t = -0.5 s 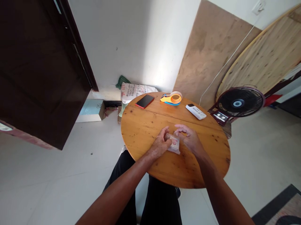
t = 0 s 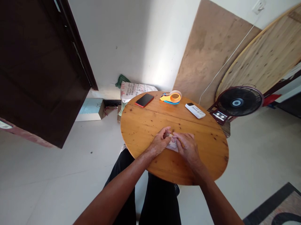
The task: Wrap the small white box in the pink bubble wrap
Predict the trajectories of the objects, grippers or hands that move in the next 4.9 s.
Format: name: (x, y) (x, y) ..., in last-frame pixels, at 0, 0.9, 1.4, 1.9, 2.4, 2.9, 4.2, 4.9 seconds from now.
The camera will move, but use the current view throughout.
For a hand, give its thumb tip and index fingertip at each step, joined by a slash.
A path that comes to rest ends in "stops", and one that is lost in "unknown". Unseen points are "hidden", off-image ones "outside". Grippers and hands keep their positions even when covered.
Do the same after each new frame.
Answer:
left hand: (173, 139)/(171, 128) (172, 137)/(171, 130) (173, 138)/(169, 126) (166, 132)/(164, 126) (171, 135)/(166, 128) (172, 136)/(168, 128) (172, 139)/(169, 128) (172, 138)/(170, 129)
right hand: (177, 139)/(172, 135) (179, 151)/(170, 145) (179, 149)/(171, 144) (182, 146)/(180, 140) (177, 146)/(174, 140) (177, 147)/(176, 138) (178, 133)/(174, 133) (175, 144)/(171, 140)

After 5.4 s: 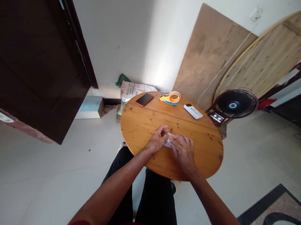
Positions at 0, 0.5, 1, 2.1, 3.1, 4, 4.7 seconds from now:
right hand: (172, 142)/(169, 139) (182, 143)/(181, 137) (178, 139)/(178, 133) (176, 131)/(174, 132) (175, 144)/(169, 140) (180, 149)/(173, 143) (182, 146)/(181, 141)

